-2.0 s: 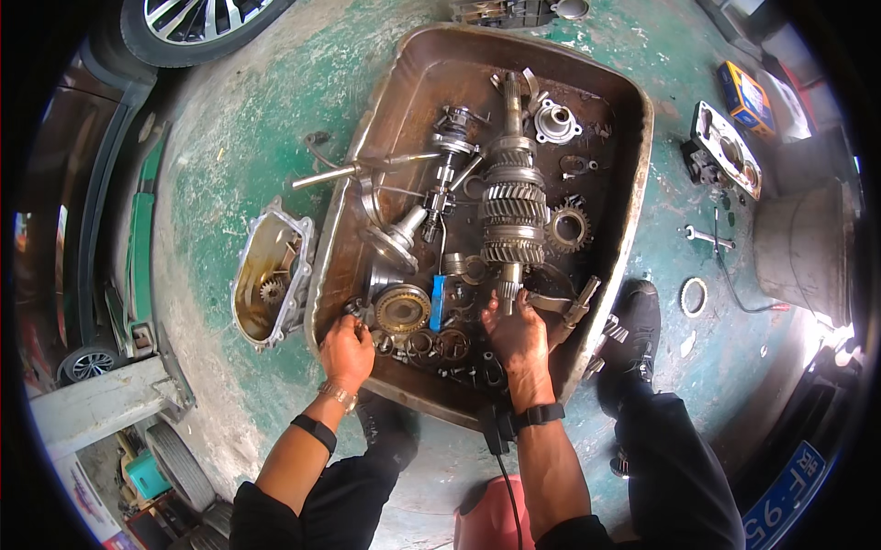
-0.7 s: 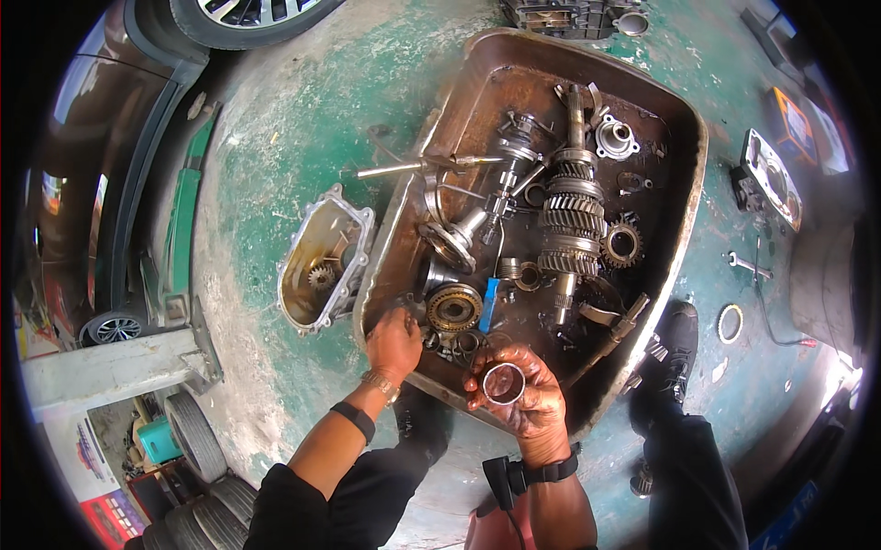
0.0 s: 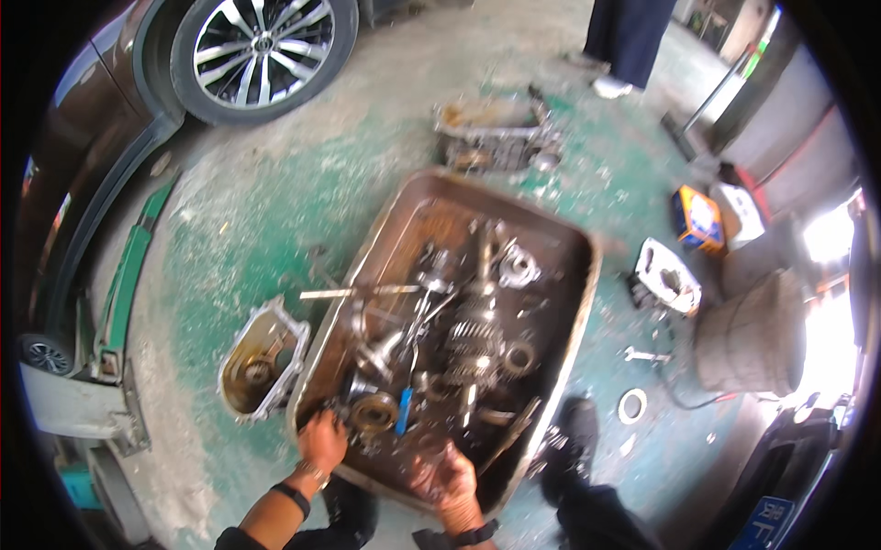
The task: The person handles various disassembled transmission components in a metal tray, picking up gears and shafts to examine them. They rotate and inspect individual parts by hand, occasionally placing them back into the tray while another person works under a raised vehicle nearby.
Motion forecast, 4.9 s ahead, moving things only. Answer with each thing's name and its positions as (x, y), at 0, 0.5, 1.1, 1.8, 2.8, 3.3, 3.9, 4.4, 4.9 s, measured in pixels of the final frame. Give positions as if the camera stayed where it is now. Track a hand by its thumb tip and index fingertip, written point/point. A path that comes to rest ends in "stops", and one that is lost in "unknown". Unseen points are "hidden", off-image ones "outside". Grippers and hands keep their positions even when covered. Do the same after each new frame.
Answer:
wide needle roller bearing: (431, 465) (426, 435) (428, 437) (430, 440) (396, 493) (384, 487) (391, 475) (383, 475) (399, 459)
right hand: (454, 446)/(427, 437) (460, 418)/(438, 424) (481, 413)/(460, 423) (441, 450)/(441, 422) (418, 511)/(396, 470) (402, 501)/(375, 460) (415, 488)/(387, 447) (382, 502)/(386, 455) (433, 459)/(390, 454)

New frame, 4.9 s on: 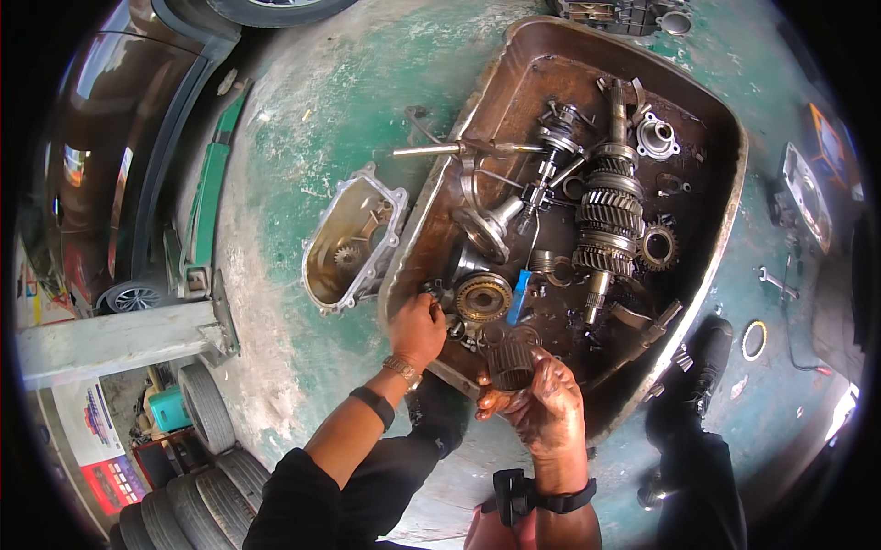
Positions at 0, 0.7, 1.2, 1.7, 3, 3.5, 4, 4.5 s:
wide needle roller bearing: (511, 362) (543, 365) (524, 353) (588, 352) (587, 336) (588, 324) hidden hidden
right hand: (556, 366)/(500, 353) (578, 346)/(511, 361) (561, 351)/(519, 348) (574, 341)/(584, 342) (567, 327)/(579, 326) (576, 317)/(589, 310) (580, 300)/(577, 306) (591, 303)/(575, 304)

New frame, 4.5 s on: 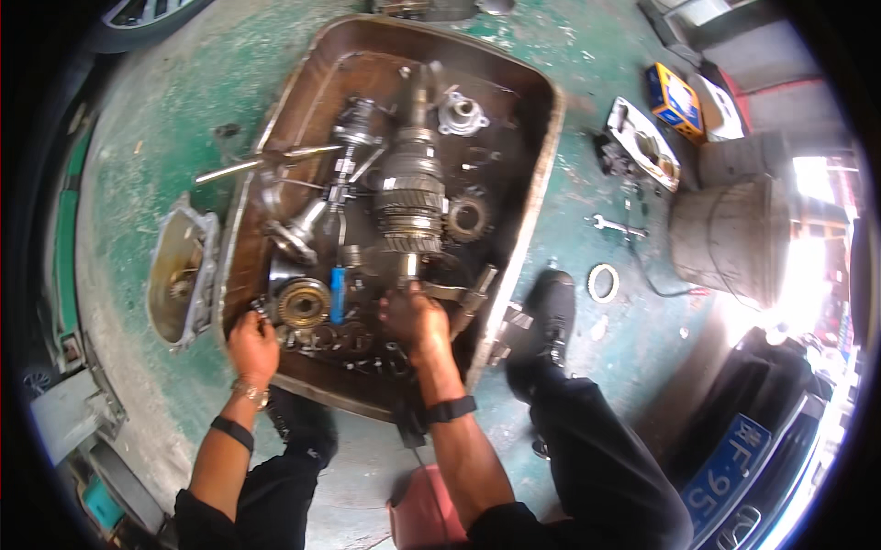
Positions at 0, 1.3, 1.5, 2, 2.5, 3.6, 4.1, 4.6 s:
right hand: (415, 285)/(401, 289) (418, 274)/(407, 282) (407, 269)/(402, 276) (428, 279)/(410, 284) (398, 297)/(405, 287) (403, 268)/(419, 270) (374, 309)/(383, 310) (352, 275)/(388, 253)

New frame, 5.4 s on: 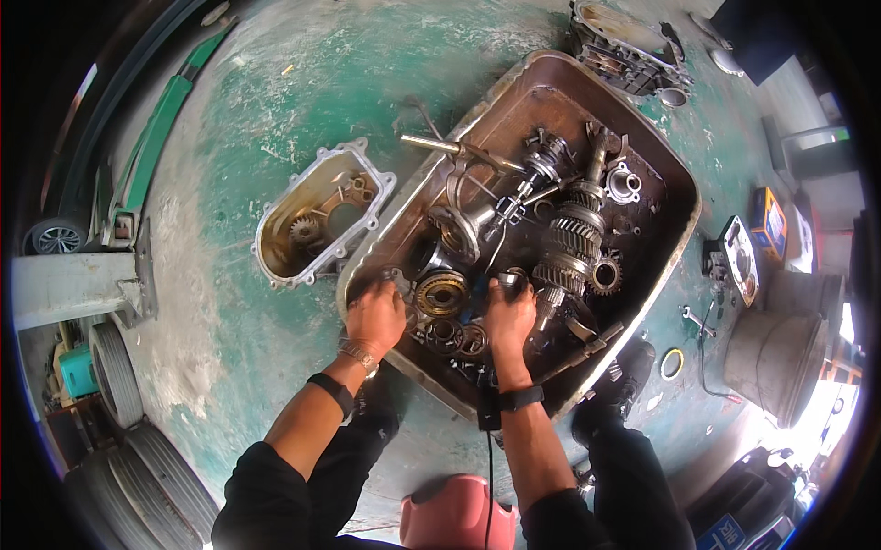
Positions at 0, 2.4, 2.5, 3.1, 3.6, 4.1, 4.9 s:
small steel bearing sleeve: (511, 282) (544, 314) stops
right hand: (495, 282)/(523, 280) (529, 313)/(539, 311) (529, 313)/(539, 310) (525, 314)/(535, 311) (540, 317)/(530, 310) (546, 323)/(524, 311) (546, 323)/(525, 317)

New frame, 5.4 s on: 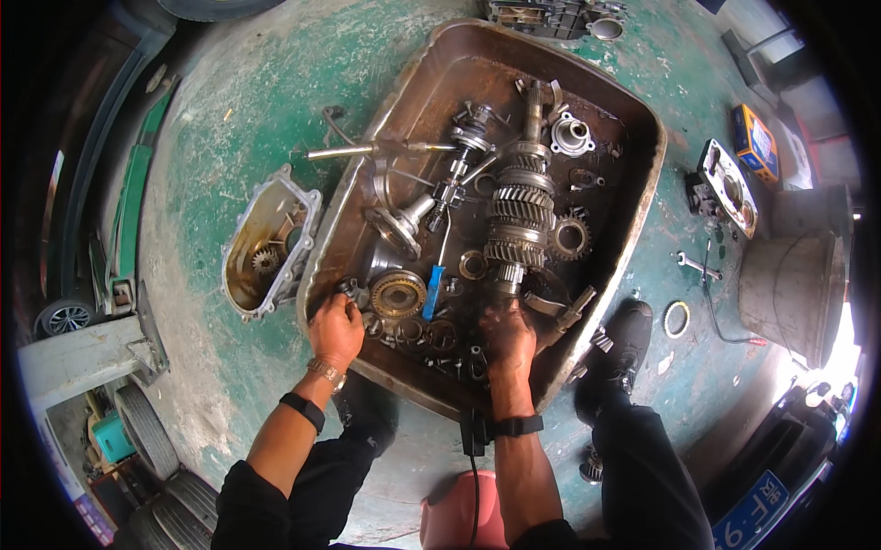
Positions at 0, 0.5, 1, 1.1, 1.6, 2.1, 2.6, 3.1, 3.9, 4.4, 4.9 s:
right hand: (518, 301)/(505, 303) (521, 301)/(504, 297) (521, 301)/(500, 291) (523, 302)/(502, 292) (525, 306)/(504, 299) (515, 303)/(511, 303) (495, 299)/(507, 300) (526, 303)/(500, 298) stops

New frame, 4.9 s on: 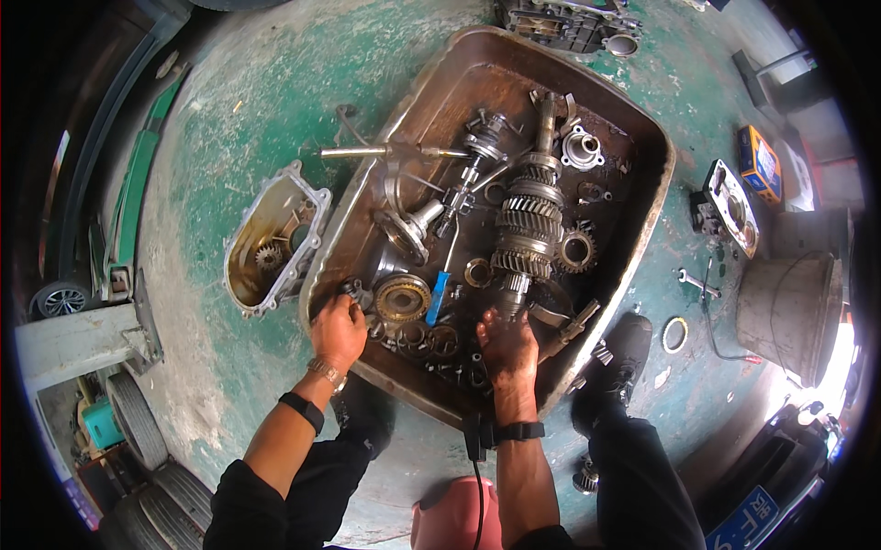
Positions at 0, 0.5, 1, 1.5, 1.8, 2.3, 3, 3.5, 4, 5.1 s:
right hand: (529, 315)/(507, 310) (523, 314)/(507, 308) (525, 313)/(507, 306) (519, 312)/(504, 306) (526, 310)/(505, 303) (526, 312)/(505, 305) (511, 307)/(512, 306) (532, 316)/(511, 308) (525, 323)/(495, 320) (456, 332)/(447, 332)

